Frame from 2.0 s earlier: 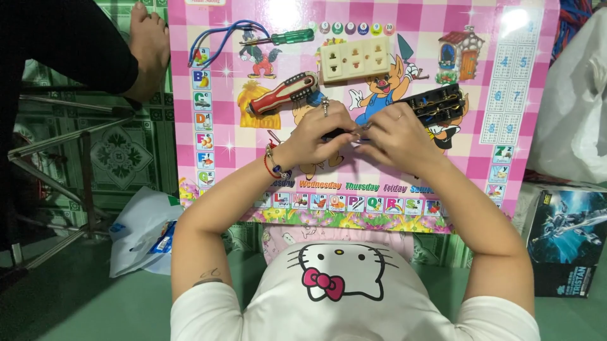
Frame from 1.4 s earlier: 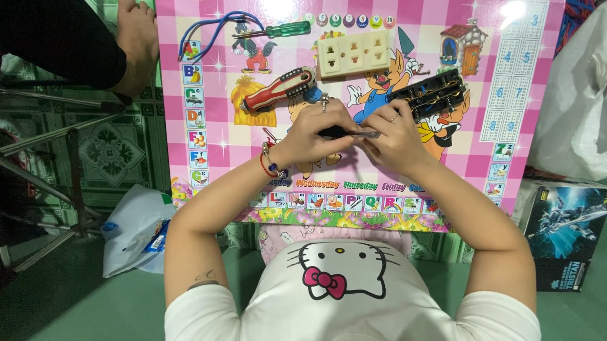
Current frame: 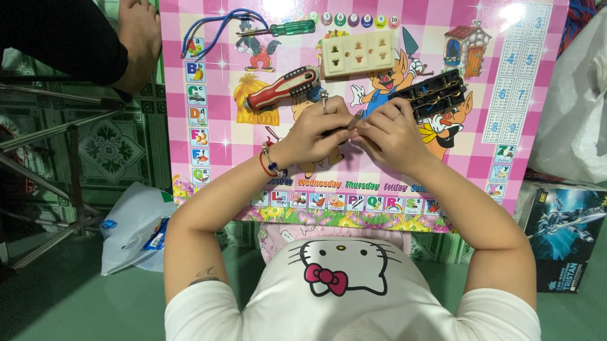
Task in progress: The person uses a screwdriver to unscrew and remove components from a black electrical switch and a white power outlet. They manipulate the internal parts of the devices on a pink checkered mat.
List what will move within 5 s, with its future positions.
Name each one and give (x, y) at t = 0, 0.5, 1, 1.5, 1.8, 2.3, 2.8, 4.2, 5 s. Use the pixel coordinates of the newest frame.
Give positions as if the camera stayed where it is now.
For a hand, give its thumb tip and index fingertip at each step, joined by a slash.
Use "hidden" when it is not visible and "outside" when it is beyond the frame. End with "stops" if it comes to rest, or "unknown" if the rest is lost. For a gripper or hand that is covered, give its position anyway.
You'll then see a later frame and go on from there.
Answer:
metal screwdriver shaft: (355, 120) (370, 128) (352, 123) (380, 125) (368, 122) (378, 122) (380, 123) (383, 132) (360, 135)
left hand: (356, 132)/(358, 130) (359, 137)/(370, 123) (360, 138)/(359, 131) (362, 133)/(371, 130) (362, 134)/(362, 127) (366, 135)/(366, 124) (363, 133)/(370, 129) (362, 141)/(365, 136) (354, 141)/(358, 142)

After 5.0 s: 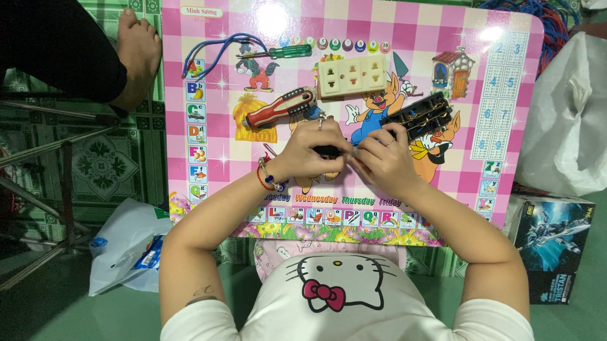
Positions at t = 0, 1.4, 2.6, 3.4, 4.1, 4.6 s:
metal screwdriver shaft: (352, 148) (386, 143) (376, 152) (379, 155) (373, 153) (372, 158)
black electrical switch: (328, 152) (340, 149) (345, 144) (348, 150) stops
left hand: (346, 153)/(350, 154) (357, 157)/(368, 144) (368, 156)/(356, 149) (362, 150)/(352, 150) stops
right hand: (347, 154)/(355, 154) (375, 146)/(370, 145) (367, 153)/(369, 149) (363, 154)/(372, 152) (367, 154)/(368, 153) (360, 157)/(361, 154)

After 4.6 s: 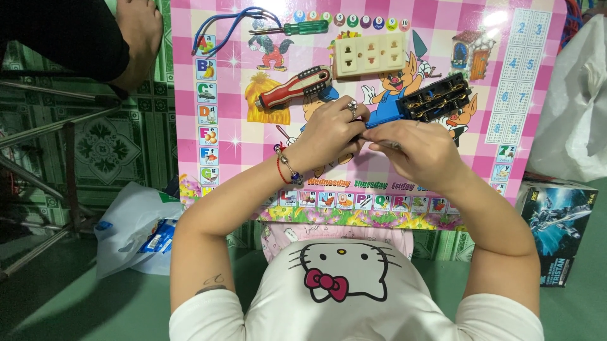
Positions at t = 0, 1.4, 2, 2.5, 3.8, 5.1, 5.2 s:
metal screwdriver shaft: (381, 142) (381, 138) (377, 139) (379, 140) (501, 101) (489, 105) (488, 105)
red and white screwdriver handle: (294, 87) (294, 87) (294, 87) (294, 87) (306, 91) (233, 27) (226, 29)
black electrical switch: (354, 136) (347, 139) (347, 140) (348, 141) (287, 137) stops
left hand: (365, 137)/(357, 134) (355, 147)/(362, 126) (355, 144)/(358, 127) (354, 145)/(355, 130) (300, 122)/(298, 104) (239, 36)/(233, 37) (236, 41)/(211, 41)
right hand: (368, 141)/(370, 139) (372, 145)/(376, 131) (377, 143)/(375, 137) (378, 146)/(374, 137) (532, 78)/(524, 79) (527, 77)/(494, 83) (527, 76)/(496, 79)

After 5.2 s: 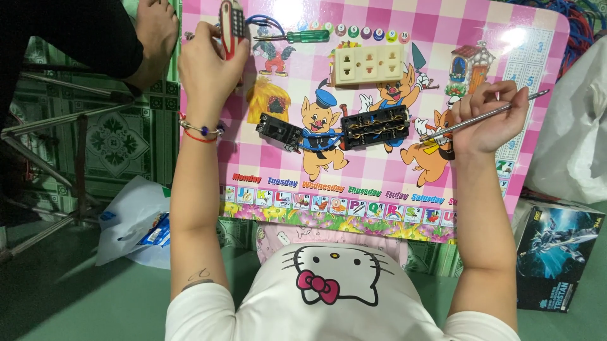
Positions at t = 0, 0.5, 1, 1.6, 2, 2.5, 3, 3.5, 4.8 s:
metal screwdriver shaft: (486, 116) (484, 118) (486, 119) (476, 136) (479, 138) (479, 136) (475, 139) (455, 153) (412, 143)
red and white screwdriver handle: (232, 30) (241, 55) (237, 64) stops
white power outlet cover: (368, 64) (368, 64) (373, 65) (347, 40) (360, 80) (373, 144) (369, 145) (369, 144) (365, 150)
black outlet base with brass contacts: (376, 127) (376, 127) (376, 127) (376, 127) (376, 127) (376, 127) (377, 147) (376, 147) (365, 154)
left hand: (243, 42)/(220, 41) (241, 29)/(218, 47) (351, 94)/(362, 54) (336, 61)/(332, 41) (345, 105)/(337, 79) (360, 163)/(361, 138) (357, 165)/(358, 129) (352, 162)/(357, 130) (353, 165)/(354, 135)
right hand: (524, 88)/(494, 90) (523, 89)/(495, 86) (524, 91)/(493, 92) (503, 105)/(481, 108) (510, 109)/(487, 108) (511, 109)/(487, 108) (506, 110)/(479, 112) (428, 126)/(422, 124) (387, 170)/(389, 130)

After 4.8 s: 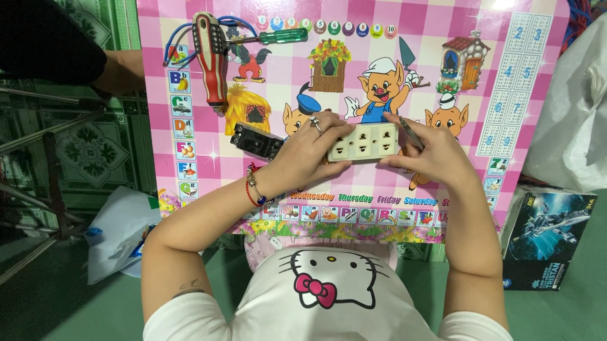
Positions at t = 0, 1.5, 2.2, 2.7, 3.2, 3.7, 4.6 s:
metal screwdriver shaft: (412, 134) (384, 156) (458, 135) (494, 141) (444, 149) (428, 164) (443, 126)
right hand: (386, 163)/(387, 121) (379, 153)/(376, 147) (462, 119)/(442, 129) (439, 125)/(437, 125) (396, 141)/(399, 145) (385, 149)/(394, 149) (390, 137)/(393, 141)

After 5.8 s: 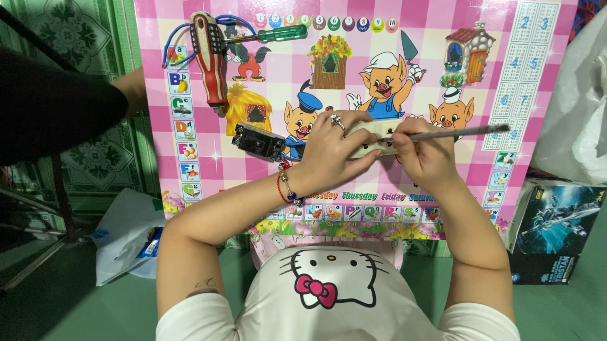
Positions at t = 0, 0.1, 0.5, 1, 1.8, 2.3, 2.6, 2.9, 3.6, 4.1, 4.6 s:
metal screwdriver shaft: (446, 134) (441, 141) (433, 152) (434, 144) (435, 144) (424, 143) (424, 142) (431, 142) (431, 139) (446, 145) (447, 152)
left hand: (378, 151)/(373, 141) (379, 151)/(373, 140) (378, 152)/(374, 140) (377, 153)/(382, 129) (380, 157)/(380, 121) stops
right hand: (395, 133)/(395, 139) (390, 137)/(393, 141) (388, 143)/(393, 143) (378, 141)/(390, 138) (383, 141)/(384, 137) (379, 141)/(388, 141) (381, 141)/(382, 139) (376, 142)/(381, 137) (382, 140)/(386, 135) (392, 136)/(398, 140) (423, 147)/(434, 150)

